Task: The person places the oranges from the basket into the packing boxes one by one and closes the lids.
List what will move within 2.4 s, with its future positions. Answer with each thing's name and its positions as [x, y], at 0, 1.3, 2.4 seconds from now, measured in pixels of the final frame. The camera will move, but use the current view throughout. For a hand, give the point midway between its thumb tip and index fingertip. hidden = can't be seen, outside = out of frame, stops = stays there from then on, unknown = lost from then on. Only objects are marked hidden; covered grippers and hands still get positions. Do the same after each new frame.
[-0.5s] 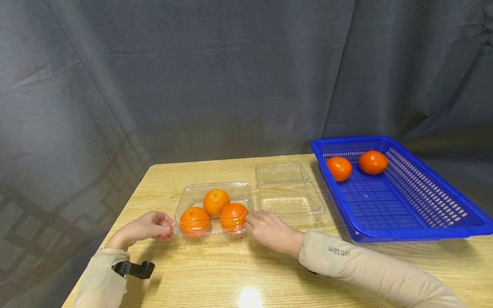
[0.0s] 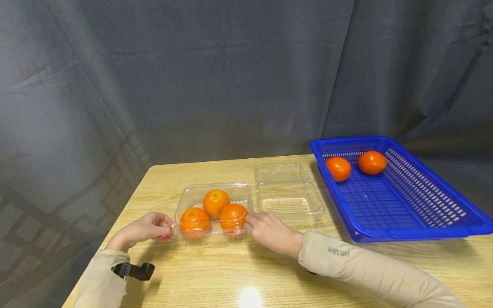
left hand: [173, 233] [174, 233] [173, 216]

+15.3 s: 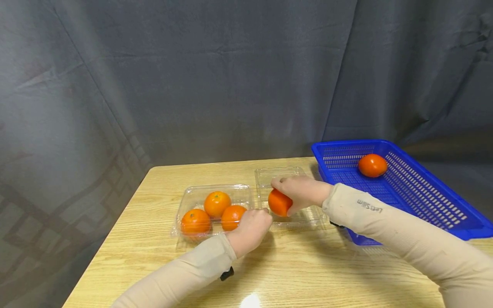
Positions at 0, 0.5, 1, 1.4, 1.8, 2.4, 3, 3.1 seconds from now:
right hand: [286, 205] [282, 208] [279, 210] [277, 211] [278, 213] [278, 213] [277, 208] [278, 206]

